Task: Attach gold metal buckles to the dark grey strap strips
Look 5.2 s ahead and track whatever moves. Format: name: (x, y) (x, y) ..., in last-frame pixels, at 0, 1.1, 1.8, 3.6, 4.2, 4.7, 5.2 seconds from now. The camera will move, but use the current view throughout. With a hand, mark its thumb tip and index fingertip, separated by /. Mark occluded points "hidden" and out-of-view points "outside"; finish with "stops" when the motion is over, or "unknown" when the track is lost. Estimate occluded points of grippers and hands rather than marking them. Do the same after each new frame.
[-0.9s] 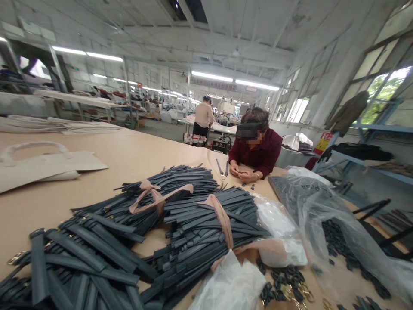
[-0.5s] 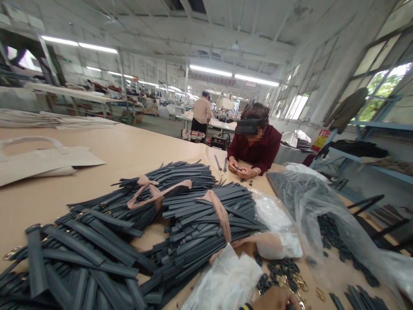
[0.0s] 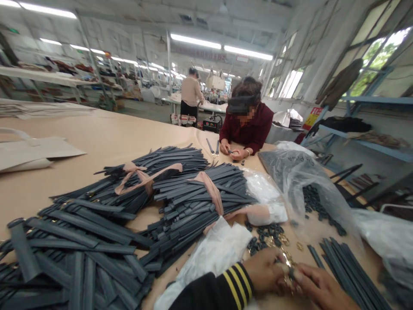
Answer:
dark grey strap with gold buckle: (290, 272) (294, 272) (293, 280) hidden hidden hidden hidden
dark grey strap strip: (316, 257) (316, 257) (316, 257) (323, 268) (282, 278) (282, 281) (291, 289)
left hand: (284, 269)/(284, 269) (294, 273)/(294, 280) (295, 277)/(292, 277) (195, 209)/(194, 204) (268, 247)/(266, 252) (268, 251)/(266, 254) (279, 268)/(278, 271)
right hand: (290, 271)/(289, 290) (299, 273)/(300, 289) (297, 279)/(303, 301) (328, 276)/(329, 280) (285, 279)/(281, 278) (280, 278)/(277, 277) (281, 273)/(278, 275)

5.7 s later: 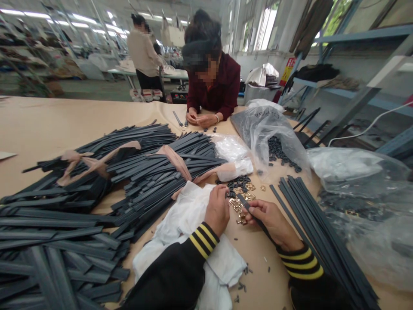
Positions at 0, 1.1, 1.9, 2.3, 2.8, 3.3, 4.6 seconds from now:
dark grey strap strip: (255, 217) (253, 225) (261, 232) (270, 239) (269, 235) (258, 226) (276, 243)
small dark grey keeper loop: (230, 195) (233, 207) (230, 203) (229, 203) (228, 199) (229, 202) (233, 203)
left hand: (228, 200)/(232, 195) (236, 202)/(234, 206) (232, 198)/(230, 201) (231, 198)/(229, 201) (227, 205)/(232, 197) (228, 205)/(234, 200) (237, 201)/(234, 205)
right hand: (247, 208)/(246, 208) (248, 208)/(241, 218) (255, 206)/(248, 211) (323, 192)/(318, 191) (310, 192)/(303, 193) (270, 236)/(271, 233) (288, 220)/(281, 220)

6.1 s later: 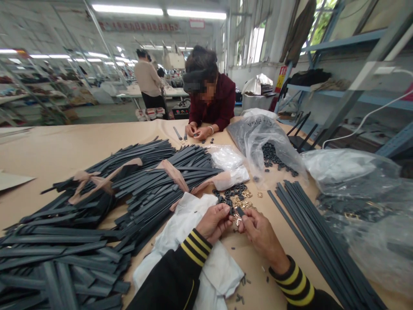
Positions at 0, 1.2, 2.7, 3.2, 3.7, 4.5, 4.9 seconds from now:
dark grey strap strip: (241, 215) (234, 220) (256, 213) (254, 213) (252, 217) stops
left hand: (232, 209)/(230, 213) (243, 220)/(241, 224) (244, 224)/(245, 230) (245, 218)/(244, 226) (248, 221)/(243, 225) (241, 215)/(241, 226) (242, 218)/(244, 228)

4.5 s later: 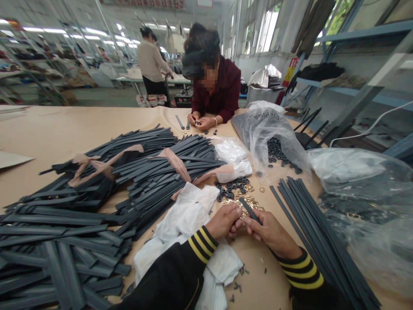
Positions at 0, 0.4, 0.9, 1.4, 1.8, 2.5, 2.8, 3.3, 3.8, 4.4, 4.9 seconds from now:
dark grey strap strip: (251, 213) (252, 212) (254, 213) (256, 214) (247, 208) (249, 221) (241, 216) (239, 211) (244, 218) (237, 210) (237, 205)
gold metal buckle: (242, 218) (244, 219) (246, 221) (248, 218) (242, 212) (237, 210) (247, 219) (242, 213) (239, 212) (243, 215) (242, 212)
left hand: (243, 208)/(243, 219) (244, 211)/(245, 221) (247, 215)/(244, 221) (247, 212)/(246, 223) (243, 210)/(243, 214) (240, 206)/(236, 209) (248, 214)/(241, 222) (244, 210)/(239, 221) (240, 207)/(234, 215) (246, 211)/(242, 221) (242, 208)/(241, 210)
right hand: (245, 219)/(247, 227) (247, 221)/(248, 228) (247, 218)/(253, 228) (250, 221)/(252, 229) (250, 213)/(246, 210) (252, 221)/(247, 220) (249, 221)/(248, 222) (246, 217)/(244, 213) (250, 221)/(242, 219) (244, 218)/(244, 213) (245, 215)/(245, 217)

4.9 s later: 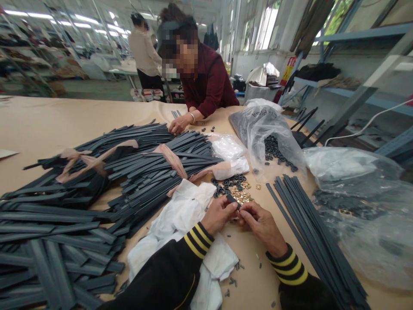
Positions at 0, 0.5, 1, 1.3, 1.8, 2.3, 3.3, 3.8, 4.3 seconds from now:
dark grey strap strip: (234, 202) (234, 205) (235, 205) (241, 214) (244, 235) (241, 219) (239, 216) (238, 214) (253, 218)
gold metal buckle: (238, 208) (241, 212) (242, 212) (247, 215) (243, 224) hidden hidden hidden hidden
left hand: (238, 205)/(237, 207) (242, 208)/(239, 210) (240, 210)/(239, 213) (244, 213)/(244, 212) (247, 226)/(242, 224) (239, 206)/(232, 212) unknown
right hand: (241, 212)/(241, 214) (242, 211)/(247, 211) (243, 211)/(248, 219) (246, 216)/(251, 223) (243, 226)/(250, 233) (239, 222)/(239, 230) (213, 196)/(215, 195) (244, 212)/(246, 212) (237, 214)/(241, 215)

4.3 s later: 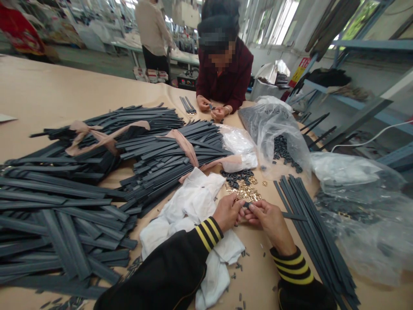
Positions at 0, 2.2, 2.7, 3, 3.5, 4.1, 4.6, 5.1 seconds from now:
dark grey strap strip: (262, 211) hidden hidden hidden (254, 208) (253, 216) (252, 216) (253, 220)
small dark grey keeper loop: (247, 205) hidden hidden hidden (259, 209) (254, 216) (255, 216) (254, 221)

